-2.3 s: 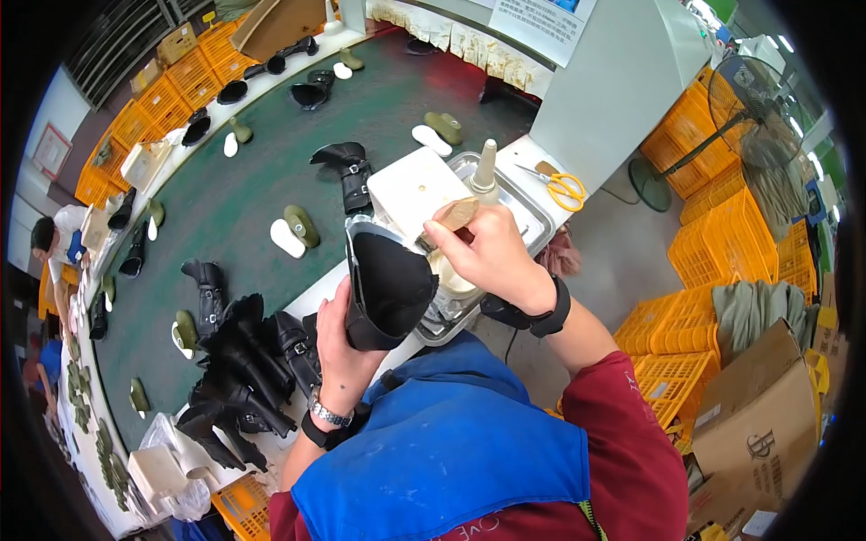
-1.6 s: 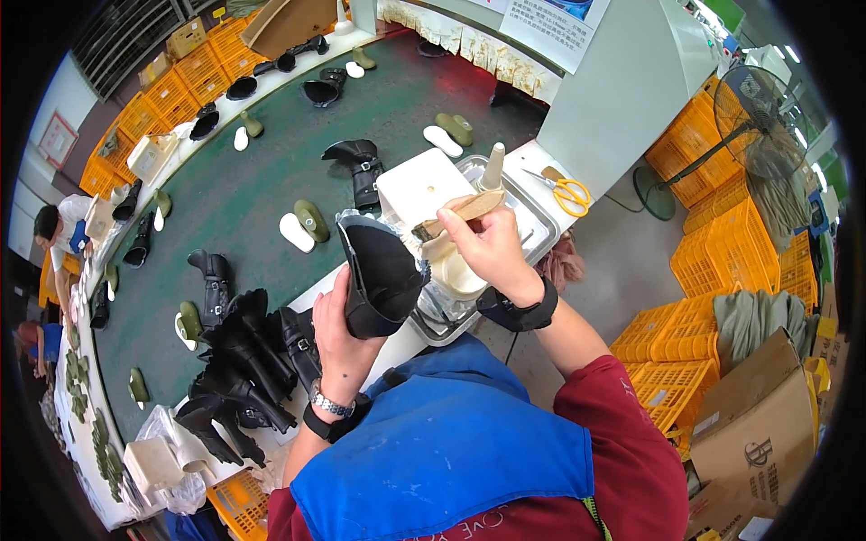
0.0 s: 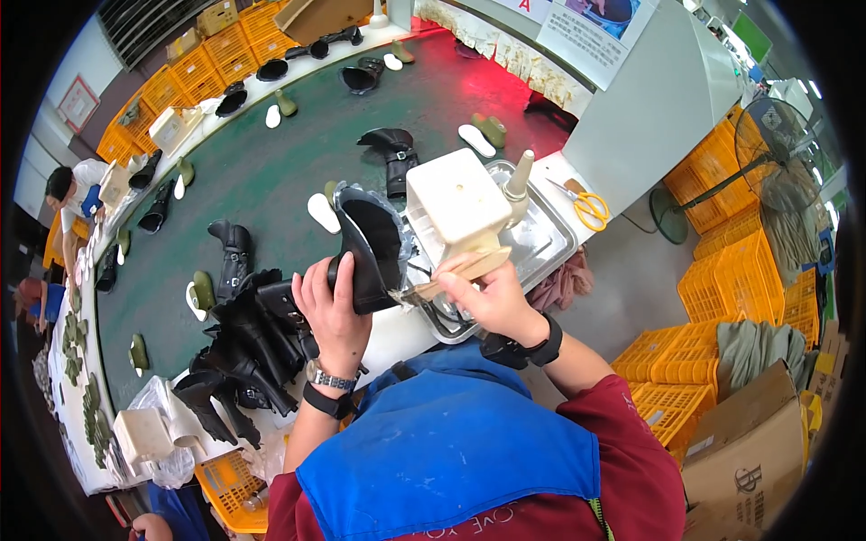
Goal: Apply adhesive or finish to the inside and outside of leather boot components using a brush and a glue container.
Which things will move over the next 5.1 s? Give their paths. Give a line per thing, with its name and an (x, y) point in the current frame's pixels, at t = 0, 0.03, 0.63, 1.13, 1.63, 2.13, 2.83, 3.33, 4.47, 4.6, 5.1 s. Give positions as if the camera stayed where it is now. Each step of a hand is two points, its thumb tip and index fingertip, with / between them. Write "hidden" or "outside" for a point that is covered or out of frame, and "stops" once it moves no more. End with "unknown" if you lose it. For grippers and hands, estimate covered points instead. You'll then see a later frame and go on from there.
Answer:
black leather boot upper: (363, 257) (357, 258) (344, 257) (334, 276) (324, 264) (329, 273) (336, 297) (351, 282) (422, 296) (449, 304) (474, 307)
wooden-handled glue brush: (453, 277) (451, 275) (533, 226) (500, 268) (512, 268) (517, 265) (554, 240) (543, 247) (579, 178) (586, 167) (520, 208)
left hand: (361, 290)/(348, 254) (355, 293)/(346, 257) (374, 302)/(327, 257) (306, 286)/(326, 254) (297, 271)/(336, 254) (299, 281)/(341, 262) (315, 311)/(344, 259) (324, 303)/(354, 261) (392, 302)/(406, 263) (413, 300)/(428, 267) (440, 307)/(450, 276)
right hand: (440, 281)/(438, 281) (440, 277)/(437, 281) (520, 226)/(516, 229) (497, 272)/(502, 271) (509, 264)/(513, 266) (513, 262)/(517, 265) (552, 230)/(545, 235) (542, 237)/(539, 249) (578, 172)/(570, 185) (576, 164)/(564, 174) (517, 224)/(521, 222)

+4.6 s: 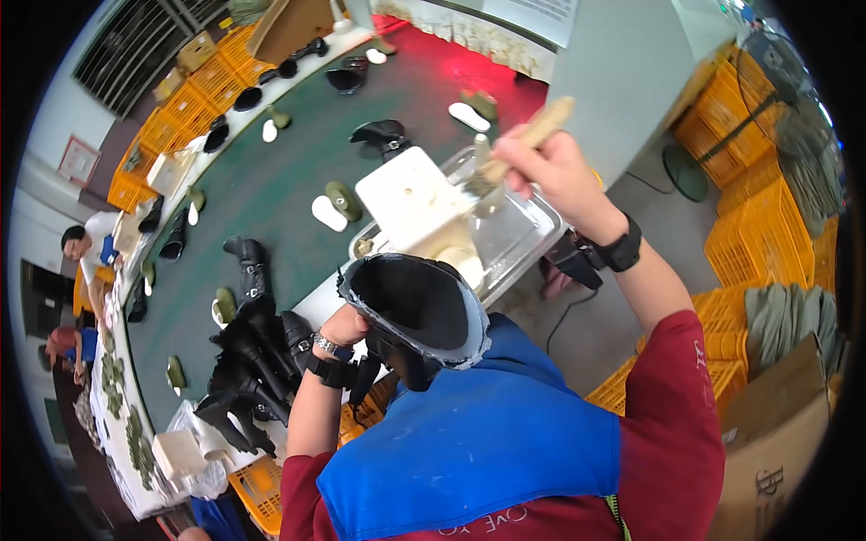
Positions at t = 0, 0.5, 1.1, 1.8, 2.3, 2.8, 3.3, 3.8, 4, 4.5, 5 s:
black leather boot upper: (413, 314) (432, 317) (437, 320) (439, 318) (432, 309) (303, 288) (290, 317) (351, 311) (347, 313) (328, 276) (304, 260)
wooden-handled glue brush: (520, 146) (436, 216) (472, 204) (489, 203) (487, 206) (488, 242) (459, 259) stops
left hand: (364, 318)/(395, 276) (381, 326)/(412, 284) (387, 336)/(411, 282) (399, 349)/(409, 288) (399, 349)/(401, 289) (273, 302)/(310, 282) (264, 335)/(301, 311) (314, 311)/(361, 312) (315, 318)/(352, 312) (330, 322)/(284, 301) (317, 304)/(270, 289)
right hand: (501, 146)/(495, 160) (425, 238)/(440, 231) (456, 224)/(468, 222) (470, 222)/(484, 229) (469, 220)/(487, 231) (479, 245)/(484, 251) (475, 259)/(477, 253) (410, 232)/(360, 219) (424, 219)/(378, 193) (412, 289)/(355, 280) (416, 283)/(375, 267)

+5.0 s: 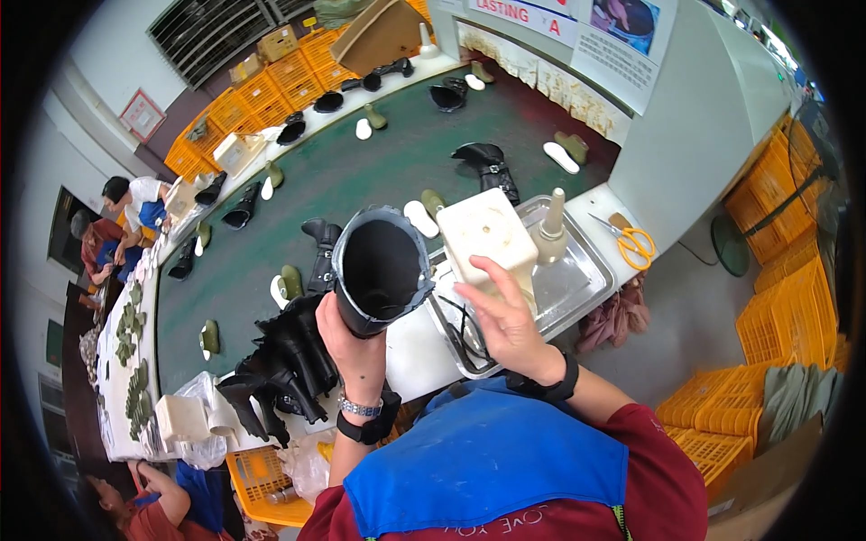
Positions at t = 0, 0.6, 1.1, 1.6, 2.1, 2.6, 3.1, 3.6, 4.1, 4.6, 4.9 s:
black leather boot upper: (379, 270) (351, 329) (329, 355) (233, 355) (232, 351) (240, 349) (234, 355) (229, 363) (180, 319) (230, 298) (255, 306)
left hand: (381, 314)/(342, 290) (339, 342)/(352, 330) (325, 412)/(340, 362) (219, 375)/(234, 358) (219, 375)/(232, 357) (231, 377)/(254, 348) (233, 373)/(250, 348) (227, 379)/(249, 353) (179, 339)/(179, 327) (234, 315)/(228, 310) (259, 324)/(250, 304)
right hand: (483, 313)/(453, 291) (477, 289)/(483, 315) (408, 305)/(415, 319) (386, 312)/(398, 344) (366, 318)/(369, 333) (374, 321)/(383, 351) (363, 321)/(368, 340) (369, 326)/(375, 346) (381, 333)/(377, 329) (395, 347)/(393, 344) (371, 354)/(370, 340)

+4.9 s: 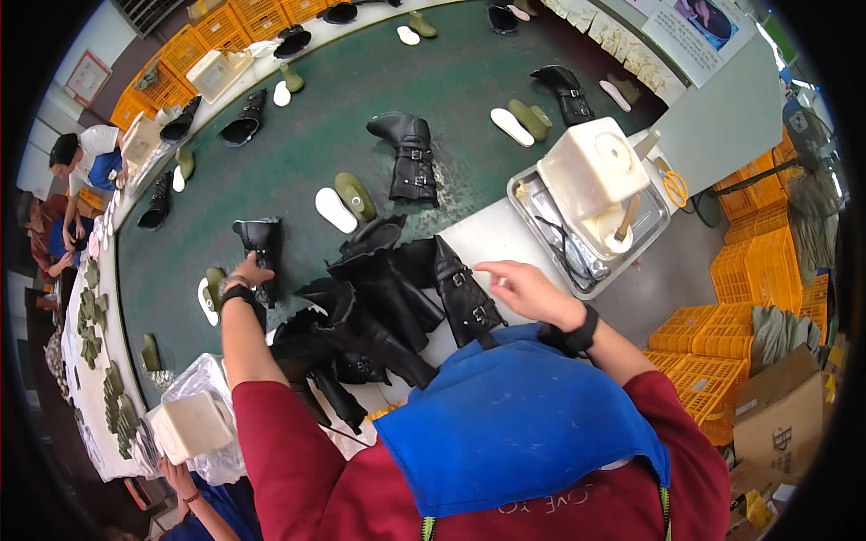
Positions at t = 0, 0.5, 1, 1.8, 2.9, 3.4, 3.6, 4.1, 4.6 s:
black leather boot upper: (260, 254) (268, 275) stops
black leather boot upper: (463, 295) (462, 287) (479, 251) (430, 295) (468, 337) (462, 335) (488, 299) (451, 238) (367, 241)
left hand: (272, 276)/(252, 253) (353, 275)/(323, 223) (419, 271)/(385, 228) (338, 262)/(379, 235) (409, 355)/(410, 312) (342, 326)/(379, 298) (411, 371)/(420, 328) (358, 324)/(393, 298) (341, 317)/(358, 298)
right hand: (494, 283)/(485, 267) (444, 284)/(453, 235) (502, 256)/(507, 202) (430, 216)/(420, 223) (449, 261)/(426, 278) (434, 277)/(413, 293) (437, 273)/(413, 292) (437, 274)/(418, 303) (434, 271)/(420, 287)

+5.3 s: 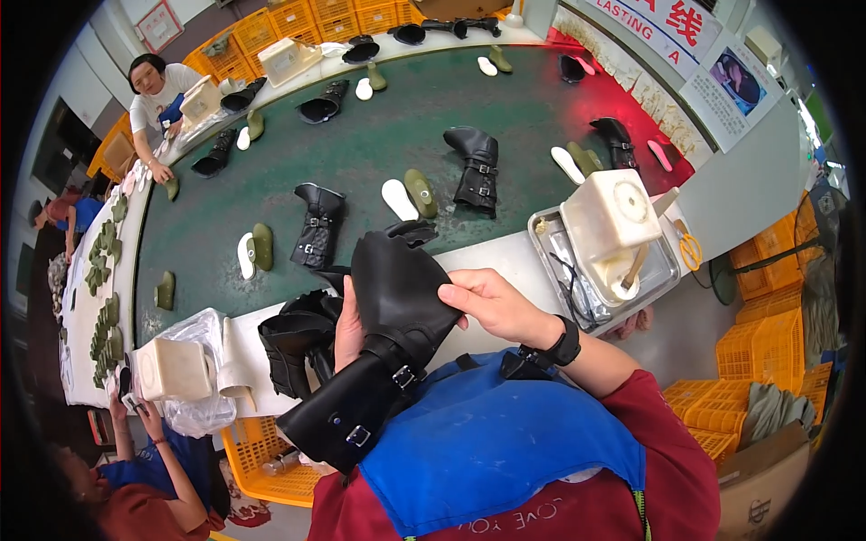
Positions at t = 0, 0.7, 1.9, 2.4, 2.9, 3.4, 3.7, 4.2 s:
black leather boot upper: (383, 345) (395, 341) (416, 326) (414, 330) (414, 342) (395, 360) (401, 365) (468, 320)
left hand: (350, 277)/(402, 268) (384, 288)/(380, 255) (404, 242)/(411, 249) (422, 253)/(424, 247) (414, 262)/(421, 257) (393, 266)/(397, 254) (361, 248)/(397, 254) (472, 292)/(465, 246)
right hand: (441, 289)/(426, 308) (443, 260)/(423, 283) (457, 264)/(438, 280) (457, 267)/(440, 283) (458, 271)/(441, 288) (440, 276)/(426, 297) (451, 285)/(433, 305) (536, 256)/(504, 268)

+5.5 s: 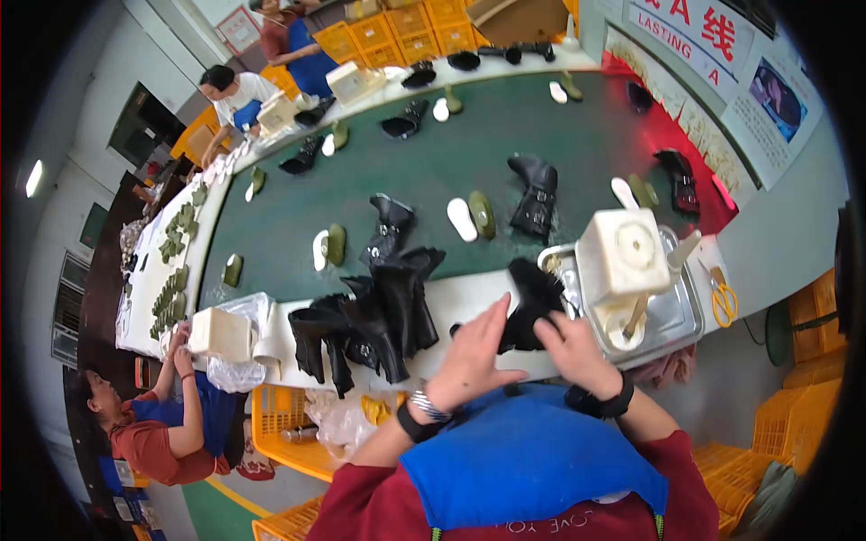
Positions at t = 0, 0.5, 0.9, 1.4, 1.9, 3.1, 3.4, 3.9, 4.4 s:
wooden-handled glue brush: (635, 316) (635, 316) (635, 316) (635, 316) (635, 316) (636, 311) (636, 320) (648, 330) (691, 309)
black leather boot upper: (530, 308) (497, 306) (501, 292) (589, 281) (558, 296) (489, 290) (512, 304) (536, 295) (587, 334)
left hand: (517, 371)/(501, 298) (520, 344)/(498, 309) (504, 331)/(505, 298) (550, 345)/(545, 275) (534, 342)/(530, 271) (495, 334)/(468, 273) (512, 347)/(493, 286) (530, 342)/(522, 289) (563, 378)/(569, 322)
right hand: (542, 329)/(539, 321) (514, 364)/(517, 322) (518, 342)/(523, 334) (554, 322)/(560, 315) (556, 329)/(566, 300) (632, 322)/(644, 304) (631, 314)/(636, 315) (645, 328)/(647, 333) (703, 303)/(686, 305)

